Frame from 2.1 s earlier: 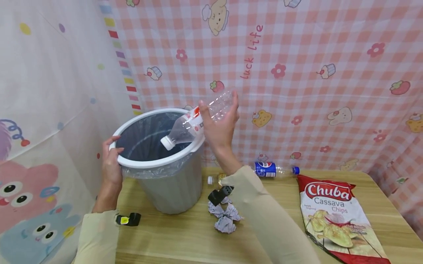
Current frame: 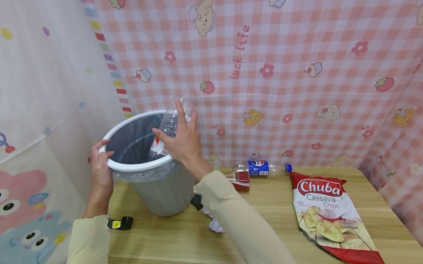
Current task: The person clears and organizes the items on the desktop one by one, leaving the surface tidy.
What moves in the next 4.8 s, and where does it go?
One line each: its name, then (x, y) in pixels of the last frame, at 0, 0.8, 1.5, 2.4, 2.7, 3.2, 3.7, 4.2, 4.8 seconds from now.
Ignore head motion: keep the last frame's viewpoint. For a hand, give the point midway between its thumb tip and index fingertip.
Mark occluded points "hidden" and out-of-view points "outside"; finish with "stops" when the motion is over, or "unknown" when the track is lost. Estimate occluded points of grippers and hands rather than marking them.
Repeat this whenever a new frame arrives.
right hand: (167, 114) (170, 117) (170, 117) (173, 116) (180, 117) (195, 121) (219, 130) (241, 138) (272, 151)

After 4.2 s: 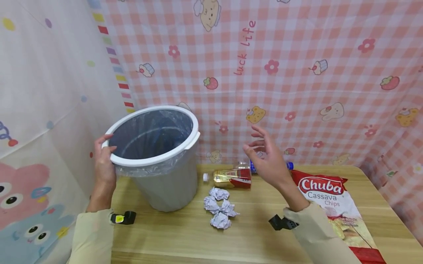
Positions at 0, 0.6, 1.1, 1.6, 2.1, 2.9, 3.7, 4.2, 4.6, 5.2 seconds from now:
Chuba cassava chips bag: (330, 213) (330, 213) (330, 213) (330, 213) (330, 213) (330, 213) (322, 210) (317, 209) (318, 209) (315, 205)
right hand: (245, 135) (275, 148) (295, 162) (319, 179) (335, 193) (336, 201) (329, 204) (323, 201) (322, 196) unknown

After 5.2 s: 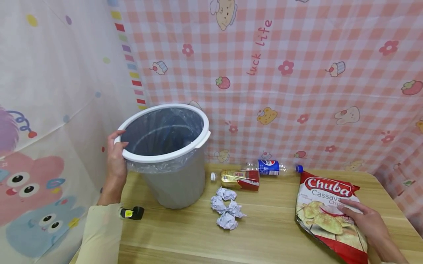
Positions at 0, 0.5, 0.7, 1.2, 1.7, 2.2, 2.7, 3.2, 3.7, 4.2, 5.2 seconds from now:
Chuba cassava chips bag: (329, 212) (327, 208) (326, 206) (323, 204) (318, 203) (315, 200) (309, 197) (302, 194) (298, 191) (288, 183) (270, 162)

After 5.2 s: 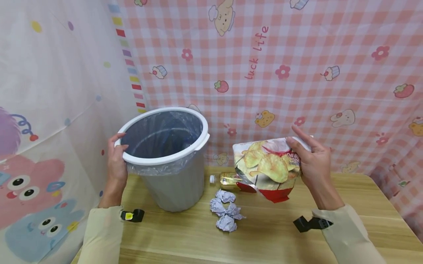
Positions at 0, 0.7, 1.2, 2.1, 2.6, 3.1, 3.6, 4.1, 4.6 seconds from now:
Chuba cassava chips bag: (268, 164) (256, 148) (246, 138) (219, 123) (193, 123) (171, 128) (159, 128) (161, 138) (164, 145)
right hand: (286, 133) (279, 114) (273, 103) (244, 91) (217, 90) (193, 92) (179, 93) (173, 106) (169, 119)

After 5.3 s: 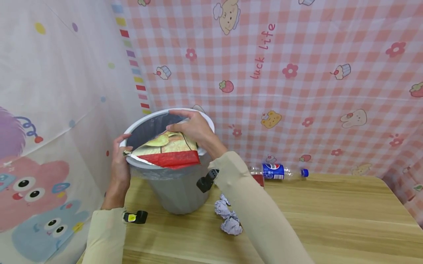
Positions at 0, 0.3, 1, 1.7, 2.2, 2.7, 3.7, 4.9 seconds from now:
right hand: (169, 121) (168, 120) (170, 119) (177, 123) (175, 123) (177, 122) (182, 117) (238, 126)

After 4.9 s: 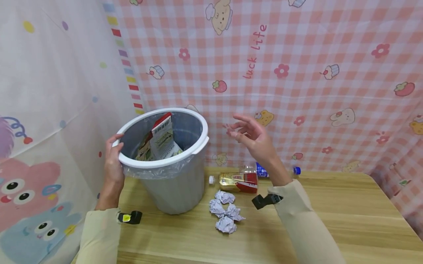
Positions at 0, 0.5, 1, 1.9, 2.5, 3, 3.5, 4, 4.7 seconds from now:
right hand: (231, 125) (243, 141) (250, 160) (248, 172) (247, 174) (247, 175) (248, 175) (249, 174) (252, 173)

